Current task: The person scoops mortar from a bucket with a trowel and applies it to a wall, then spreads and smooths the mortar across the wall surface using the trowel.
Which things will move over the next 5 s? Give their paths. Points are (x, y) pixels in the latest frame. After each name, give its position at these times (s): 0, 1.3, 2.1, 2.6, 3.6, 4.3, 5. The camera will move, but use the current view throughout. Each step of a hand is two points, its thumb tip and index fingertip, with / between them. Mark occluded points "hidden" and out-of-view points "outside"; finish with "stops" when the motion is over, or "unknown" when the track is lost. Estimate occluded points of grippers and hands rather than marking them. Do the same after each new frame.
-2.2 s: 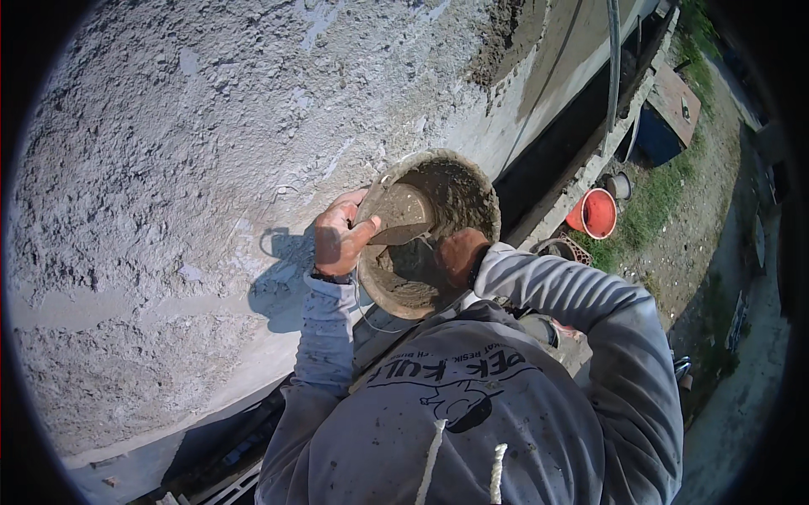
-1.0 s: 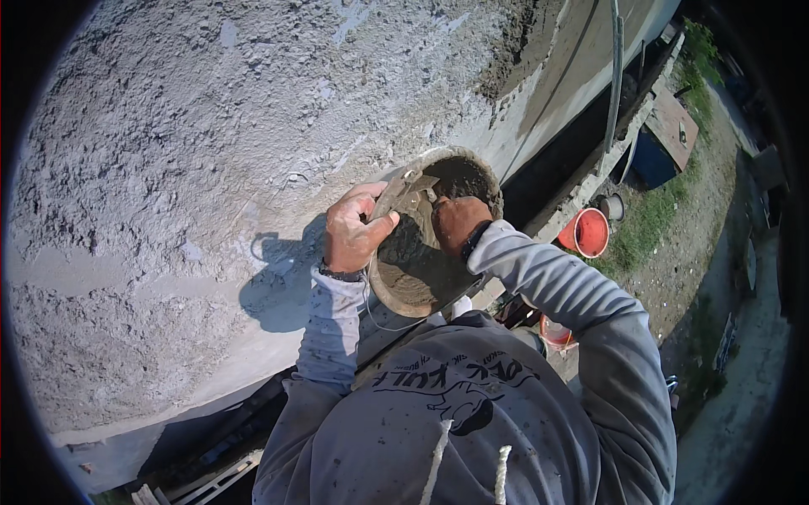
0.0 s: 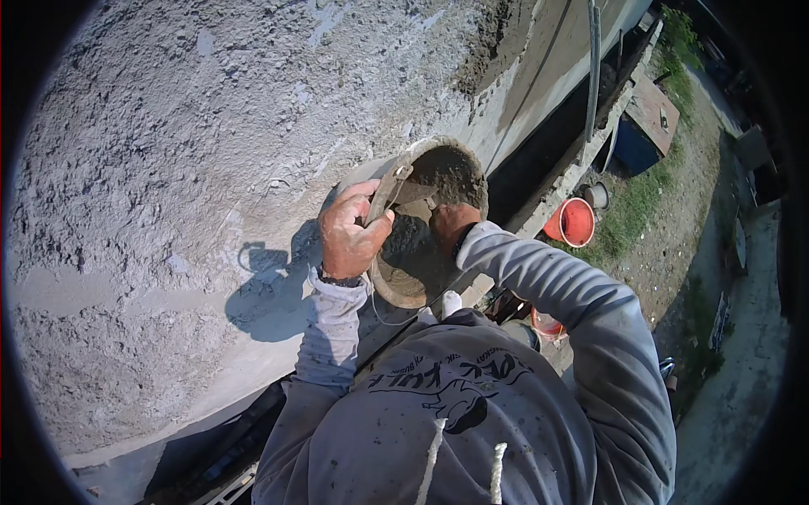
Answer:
wooden-handled steel trowel: (427, 199) (419, 251) (755, 128) (395, 58) (426, 283) (379, 301) (681, 162)
grey mortar-coated bucket: (420, 221) (389, 210) (374, 258) (368, 264) (391, 284) (371, 254) (369, 256)
left hand: (383, 220)/(370, 219) (345, 212)/(336, 196) (334, 264)/(326, 249) (329, 264)/(321, 246) (380, 255)/(361, 254) (312, 241)/(308, 213) (331, 249)/(318, 239)
right hand: (440, 233)/(443, 228) (438, 274)/(435, 278) (729, 73)/(725, 77) (393, 112)/(408, 90) (422, 304)/(429, 304) (392, 315)/(390, 327) (675, 161)/(665, 150)

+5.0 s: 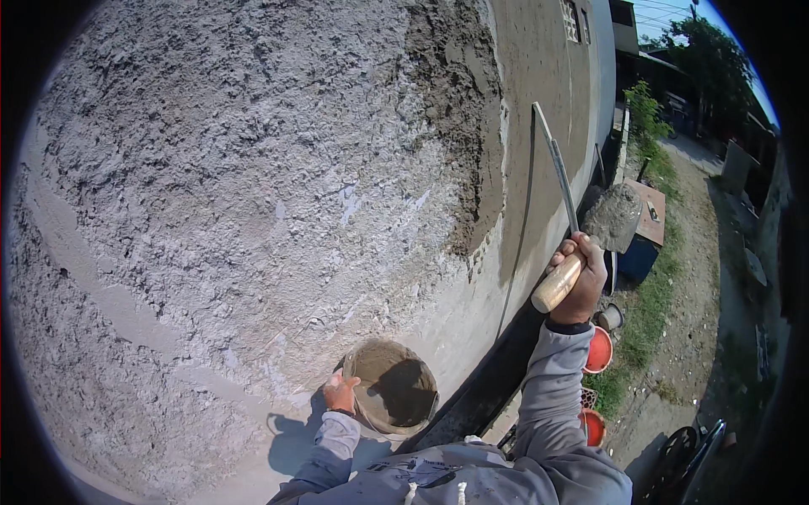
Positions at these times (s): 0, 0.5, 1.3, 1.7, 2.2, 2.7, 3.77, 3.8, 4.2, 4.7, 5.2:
wooden-handled steel trowel: (597, 240) (397, 75) (412, 355) (413, 373) (418, 393) (372, 365) (360, 165) (373, 195) (433, 343) (379, 373) (409, 355)
grey mortar-coated bucket: (391, 386) (360, 403) (384, 388) (400, 380) (398, 366) (385, 328) (381, 404) (383, 403) (372, 382) (384, 372) (384, 370)
left hand: (360, 377)/(349, 370) (333, 399)/(325, 384) (361, 370)/(361, 348) (372, 365)/(363, 364) (387, 365)/(372, 361) (338, 331)/(337, 325) (350, 396)/(345, 383) (350, 397)/(346, 383) (329, 379)/(333, 365) (342, 367)/(347, 353) (358, 363)/(358, 357)
right hand: (591, 242)/(582, 239) (409, 115)/(426, 109) (425, 384)/(432, 379) (429, 402)/(441, 393) (419, 395)/(423, 411) (385, 360)/(381, 379) (367, 209)/(378, 188) (369, 236)/(381, 216) (434, 387)/(443, 375) (395, 409)/(400, 401) (415, 389)/(419, 381)

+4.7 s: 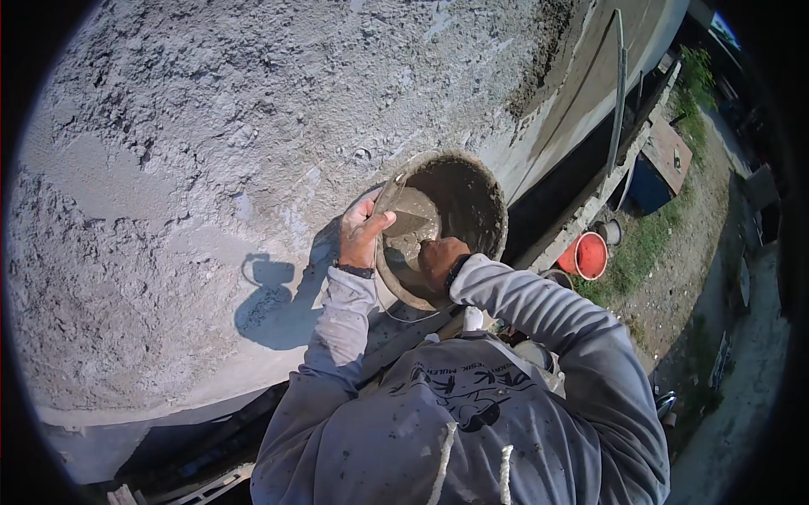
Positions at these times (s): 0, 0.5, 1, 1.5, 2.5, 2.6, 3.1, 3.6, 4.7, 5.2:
wooden-handled steel trowel: (417, 227) (460, 211) (453, 235) (729, 158) (448, 265) (450, 268) (493, 261) (606, 254) (581, 299) (574, 276)
grey mortar-coated bucket: (440, 229) (450, 227) (460, 204) (402, 268) (411, 273) (421, 278) (447, 263) (530, 291) (490, 386) (490, 386)
left hand: (389, 217)/(392, 199) (424, 215)/(419, 206) (423, 188)/(422, 173) (377, 259)/(371, 254) (401, 268)/(391, 270) (410, 269)/(403, 273) (444, 250)/(435, 254) (484, 235)/(478, 237) (426, 138)/(426, 112) (439, 145)/(445, 122)
right hand: (433, 273)/(438, 264) (463, 252)/(467, 244) (473, 249)/(463, 270) (702, 146)/(693, 142) (440, 307)/(452, 294) (441, 311)/(453, 299) (480, 294)/(489, 289) (589, 260)/(587, 264) (564, 301)/(566, 304) (564, 287)/(566, 289)

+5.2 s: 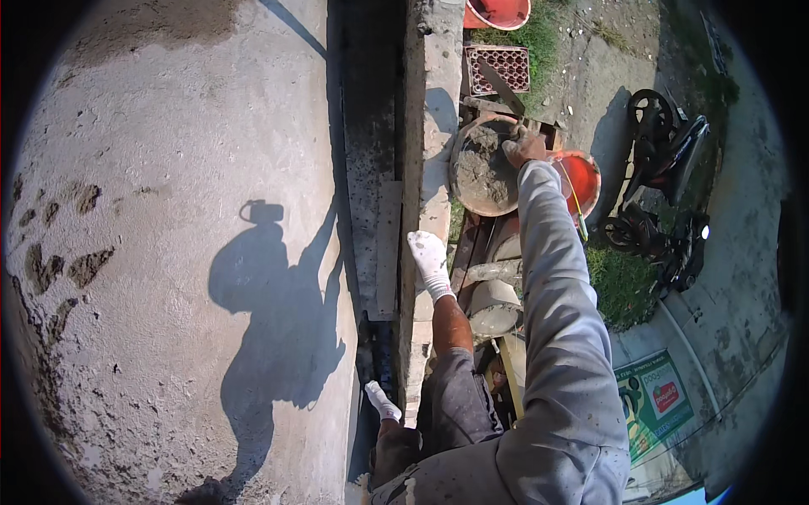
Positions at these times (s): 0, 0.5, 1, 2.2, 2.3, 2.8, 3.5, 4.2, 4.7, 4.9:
wooden-handled steel trowel: (513, 104) (492, 179) (490, 283) outside outside outside (404, 496) outside hidden hidden
orange-brown mortar bucket with wire handle: (490, 165) (495, 173) (470, 283) (401, 478) (407, 475) (378, 489) (369, 503) (359, 449) (343, 401) (350, 405)
left hand: (165, 463)/(140, 474) (175, 495)/outside outside (381, 503)/(357, 489) (387, 502)/(363, 488) outside/(358, 504) outside (366, 482)/(359, 470) (359, 436)/(357, 428) (374, 438)/(368, 430)
right hand: (509, 142)/(515, 137) (502, 220)/(505, 212) (492, 345)/(500, 328) outside outside outside (412, 501)/(416, 493) outside unknown

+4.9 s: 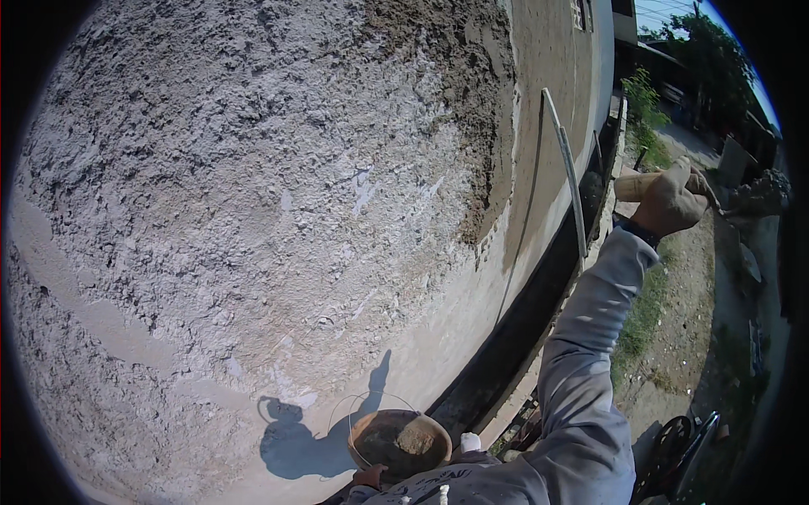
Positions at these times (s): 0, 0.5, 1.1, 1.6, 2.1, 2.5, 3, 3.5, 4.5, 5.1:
wooden-handled steel trowel: (720, 205) (391, 370) (425, 452) (433, 488) (415, 436) (558, 281) (501, 160) (437, 406) (435, 486) (432, 377)
orange-brown mortar bucket with wire handle: (399, 446) (403, 458) (400, 468) (405, 466) (398, 456) (391, 446) (404, 452) (411, 452) (404, 463) (389, 454)
left hand: (386, 478)/(390, 469) (391, 492)/(390, 482) (395, 497)/(381, 499) (404, 498)/(393, 504) (397, 487)/(394, 494) (387, 490)/(383, 469) (390, 487)/(388, 475) (402, 483)/(394, 486) (405, 486)/(395, 498) (381, 483)/(377, 483)
right hand: (676, 161)/(672, 172) (400, 405)/(407, 392) (440, 453)/(444, 448) (443, 490)/(446, 490) (432, 450)/(433, 454) (555, 300)/(547, 299) (486, 205)/(495, 204) (458, 428)/(460, 419) (446, 489)/(449, 488) (442, 391)/(433, 396)

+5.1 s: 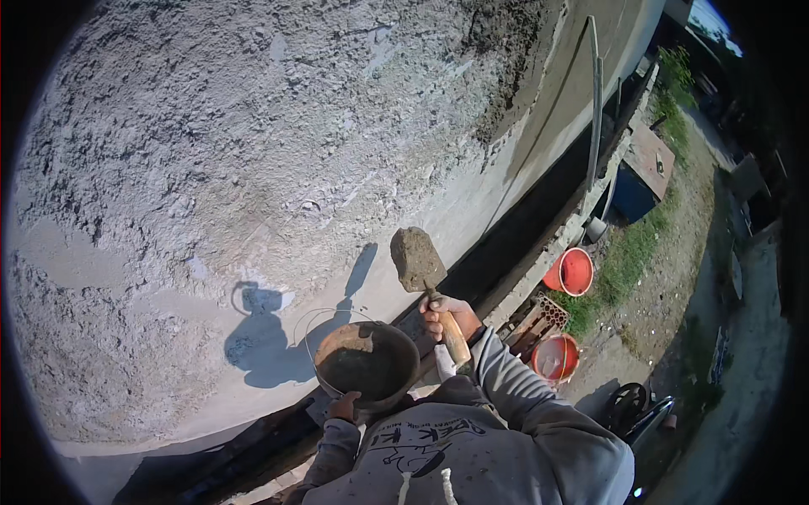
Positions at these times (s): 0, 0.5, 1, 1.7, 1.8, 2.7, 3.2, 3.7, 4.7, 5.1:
wooden-handled steel trowel: (429, 285) (688, 253) (401, 276) (415, 356) (427, 372) (395, 398) (405, 340) (690, 243) (420, 346) (394, 355)
orange-brown mortar bucket with wire handle: (367, 364) (362, 358) (384, 364) (389, 378) (394, 379) (382, 379) (370, 366) (365, 351) (381, 370) (396, 378)
left hand: (356, 397)/(352, 396) (350, 401)/(350, 386) (367, 398)/(370, 393) (383, 410)/(374, 415) (385, 411)/(375, 414) (385, 418)/(375, 422) (358, 403)/(356, 397) (349, 401)/(353, 376) (368, 402)/(364, 406) (389, 418)/(380, 421)
right hand: (439, 303)/(427, 309) (671, 207)/(667, 210) (402, 320)/(411, 306) (437, 362)/(439, 357) (452, 370)/(454, 366) (399, 407)/(403, 407) (415, 353)/(412, 360) (670, 224)/(666, 220) (447, 375)/(454, 365) (412, 368)/(414, 365)

